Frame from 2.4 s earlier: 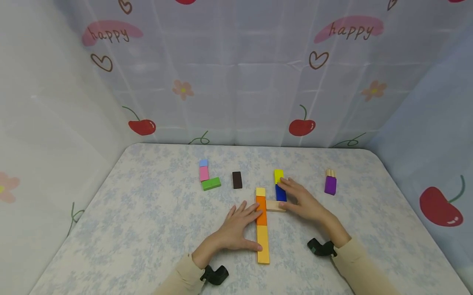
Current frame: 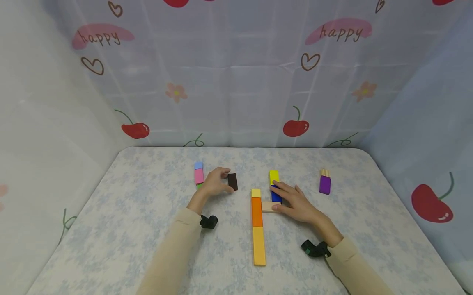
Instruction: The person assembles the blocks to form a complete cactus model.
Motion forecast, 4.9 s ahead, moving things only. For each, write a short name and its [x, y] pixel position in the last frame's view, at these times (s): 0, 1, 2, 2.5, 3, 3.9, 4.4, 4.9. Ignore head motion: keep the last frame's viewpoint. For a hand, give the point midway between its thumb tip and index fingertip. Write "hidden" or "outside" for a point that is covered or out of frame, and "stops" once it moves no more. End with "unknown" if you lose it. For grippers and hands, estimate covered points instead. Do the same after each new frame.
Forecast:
dark brown block: [233, 181] [246, 172] [255, 181] stops
left hand: [234, 180] [247, 171] [257, 180] [257, 181] [257, 181] [255, 182] [260, 202] unknown

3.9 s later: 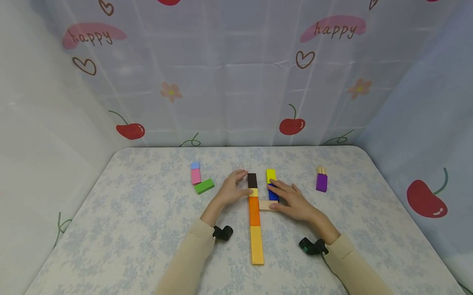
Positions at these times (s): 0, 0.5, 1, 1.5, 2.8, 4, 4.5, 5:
left hand: [253, 181] [258, 201] unknown

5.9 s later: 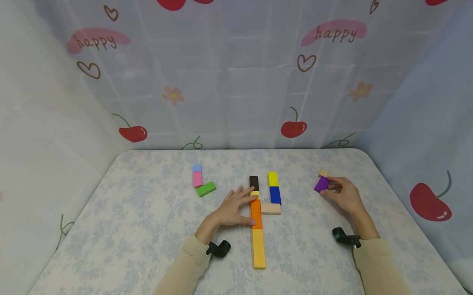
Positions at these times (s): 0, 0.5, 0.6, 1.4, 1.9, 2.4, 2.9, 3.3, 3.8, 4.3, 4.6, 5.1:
purple block: [321, 184] [314, 175] [310, 171] [266, 154] [255, 163] [254, 167] stops
right hand: [326, 184] [318, 174] [314, 170] [270, 154] [258, 162] [256, 166] [256, 168] [256, 169] [257, 168] [257, 167] [261, 165] [276, 167]

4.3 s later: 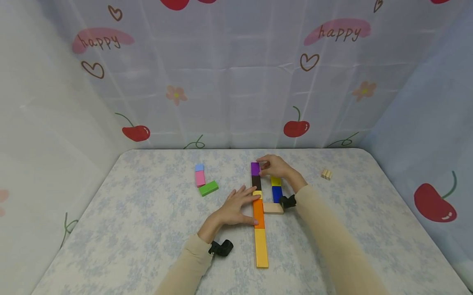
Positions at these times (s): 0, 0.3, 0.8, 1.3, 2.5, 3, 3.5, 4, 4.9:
right hand: [260, 167] [263, 164] [279, 167] [313, 162] [336, 170] stops

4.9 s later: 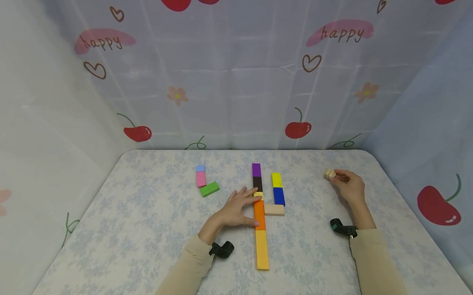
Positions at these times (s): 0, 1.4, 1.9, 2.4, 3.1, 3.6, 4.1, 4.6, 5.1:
small ridged wooden block: [330, 174] [264, 147] [258, 153] [257, 158] stops
right hand: [336, 174] [268, 147] [263, 153] [261, 157] stops

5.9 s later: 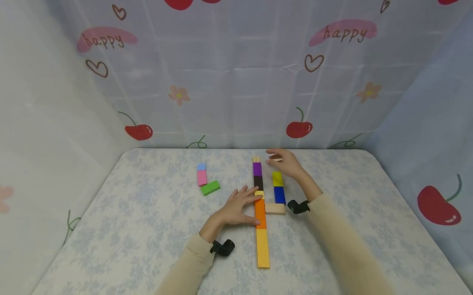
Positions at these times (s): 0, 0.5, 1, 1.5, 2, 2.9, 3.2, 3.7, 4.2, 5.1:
right hand: [269, 157] [280, 175] [282, 189] [280, 195] unknown

